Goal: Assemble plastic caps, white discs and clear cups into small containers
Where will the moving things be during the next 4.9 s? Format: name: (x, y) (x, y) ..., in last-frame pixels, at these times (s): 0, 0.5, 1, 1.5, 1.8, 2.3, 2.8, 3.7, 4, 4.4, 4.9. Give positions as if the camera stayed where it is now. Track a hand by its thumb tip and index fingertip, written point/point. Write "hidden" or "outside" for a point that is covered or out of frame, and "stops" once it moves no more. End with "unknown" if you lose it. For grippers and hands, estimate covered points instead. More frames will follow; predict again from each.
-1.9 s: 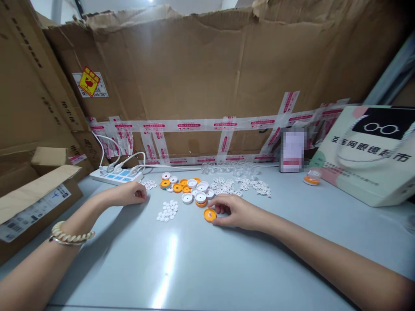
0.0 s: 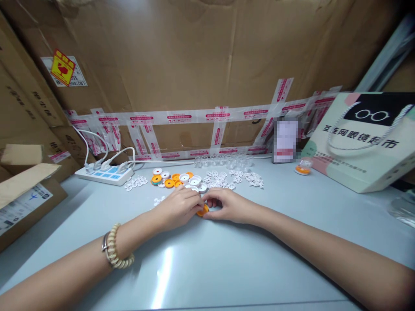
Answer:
left hand: (201, 206)/(201, 210) (202, 209)/(202, 211) (202, 207)/(203, 209) (188, 220)/(199, 216) (189, 223)/(202, 214) (191, 224)/(204, 211) (191, 223)/(205, 211) (188, 218)/(201, 208) (162, 194)/(167, 196) (161, 199)/(164, 203) (162, 201)/(165, 202)

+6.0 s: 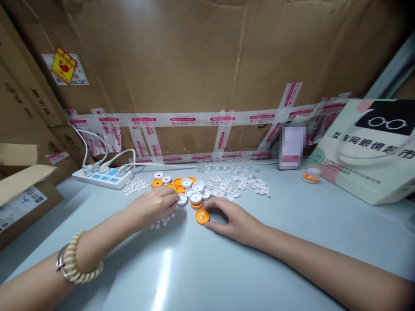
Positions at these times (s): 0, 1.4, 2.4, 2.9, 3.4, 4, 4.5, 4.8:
small white disc: (178, 200) (199, 218) stops
left hand: (176, 202)/(178, 205) (167, 198)/(168, 201) (193, 213)/(200, 213) (203, 218)/(205, 219) (202, 226)/(202, 214) (203, 226)/(200, 224) (202, 226)/(203, 221) (203, 226)/(203, 221)
right hand: (206, 223)/(202, 212) (206, 225)/(202, 218) (210, 224)/(204, 217) (212, 218)/(207, 218) (209, 222)/(206, 225) (209, 222)/(207, 224) (210, 223)/(206, 226) (213, 221)/(204, 223)

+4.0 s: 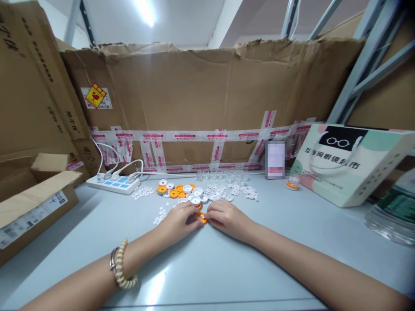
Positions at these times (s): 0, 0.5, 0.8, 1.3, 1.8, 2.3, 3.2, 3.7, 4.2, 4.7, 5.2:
white round plastic cap: (196, 201) (196, 201) (196, 201) (196, 201) (195, 199) (194, 196) (195, 211) (200, 215) (201, 218) stops
left hand: (202, 222)/(201, 220) (202, 221)/(203, 219) (203, 222)/(203, 218) (203, 222)/(204, 217) (199, 203)/(195, 198) (191, 193)/(197, 187) (200, 210)/(200, 214) (206, 216)/(202, 219) (205, 223)/(201, 221) (201, 223)/(204, 224) (203, 225)/(199, 222)
right hand: (208, 217)/(206, 221) (208, 219)/(205, 222) (211, 218)/(204, 220) (212, 216)/(205, 218) (213, 211)/(207, 211) (210, 215)/(205, 212) (205, 225)/(201, 216) (204, 225)/(202, 218) (202, 227)/(203, 219) (205, 226)/(202, 218) (206, 226)/(202, 219)

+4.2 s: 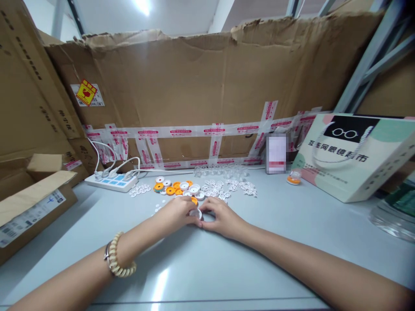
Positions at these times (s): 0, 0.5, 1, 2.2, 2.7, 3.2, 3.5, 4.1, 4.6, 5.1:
orange plastic cap: hidden hidden hidden (204, 216) (204, 216) hidden hidden hidden (193, 223) (193, 223)
white plastic basket frame: hidden hidden hidden hidden hidden hidden hidden hidden (226, 184) (189, 186)
left hand: (200, 221)/(196, 219) (196, 221)/(198, 222) (198, 222)/(194, 220) (202, 220)/(206, 208) (203, 219)/(204, 210) (193, 222)/(193, 220) (192, 223)/(192, 221) (198, 214)/(198, 207) (193, 200)/(198, 200) (192, 193)/(194, 197)
right hand: (196, 225)/(198, 216) (200, 224)/(197, 216) (201, 223)/(197, 216) (206, 209)/(198, 205) (206, 210)/(200, 208) (208, 205)/(205, 200) (248, 176)/(250, 178) (236, 190)/(233, 190) (226, 183)/(226, 186) (193, 180)/(191, 180)

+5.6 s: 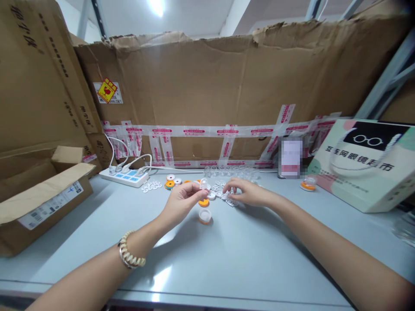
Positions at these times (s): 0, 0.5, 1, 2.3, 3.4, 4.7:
white plastic basket frame: (205, 186) (205, 178) (207, 176) (202, 147) (205, 147) (202, 151)
white lattice flap: hidden (224, 182) (211, 173) (204, 147) stops
left hand: (207, 191)/(204, 197) (208, 185)/(207, 192) (205, 182)/(206, 191) (199, 154)/(208, 142) (201, 154)/(209, 141) (202, 156)/(209, 145)
right hand: (229, 197)/(223, 196) (224, 184)/(224, 186) (213, 172)/(214, 177) (204, 144)/(205, 149) (209, 144)/(205, 141) (205, 149)/(207, 147)

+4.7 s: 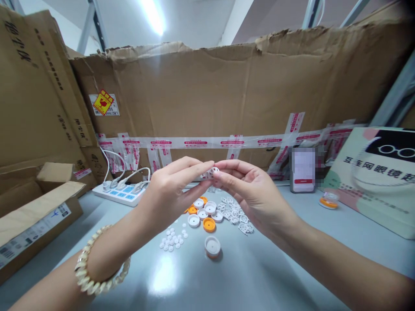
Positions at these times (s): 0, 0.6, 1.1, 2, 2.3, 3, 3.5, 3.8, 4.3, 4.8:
white plastic basket frame: (210, 174) (207, 183) (208, 187) (214, 215) (206, 231) (216, 248) (217, 248) (216, 248) (219, 255) (221, 254)
white lattice flap: (213, 172) (209, 182) (210, 187) hidden hidden hidden hidden hidden hidden hidden
white lattice flap: hidden hidden hidden (232, 225) (230, 257) (221, 252) (221, 250) (219, 250) (222, 256) (225, 252)
left hand: (209, 179)/(219, 167) (214, 190)/(215, 182) (207, 192)/(213, 184) (216, 225)/(218, 213) (217, 239)/(216, 229) (219, 256)/(220, 238) (227, 268)/(223, 235) (222, 257)/(222, 237) (222, 263)/(228, 247) (222, 263)/(226, 254)
right hand: (215, 172)/(215, 167) (208, 185)/(213, 171) (227, 205)/(229, 204) (231, 232)/(235, 231) (227, 273)/(231, 251) (225, 260)/(222, 249) (223, 256)/(224, 241) (223, 259)/(220, 246) (227, 262)/(221, 243) (225, 261)/(220, 248)

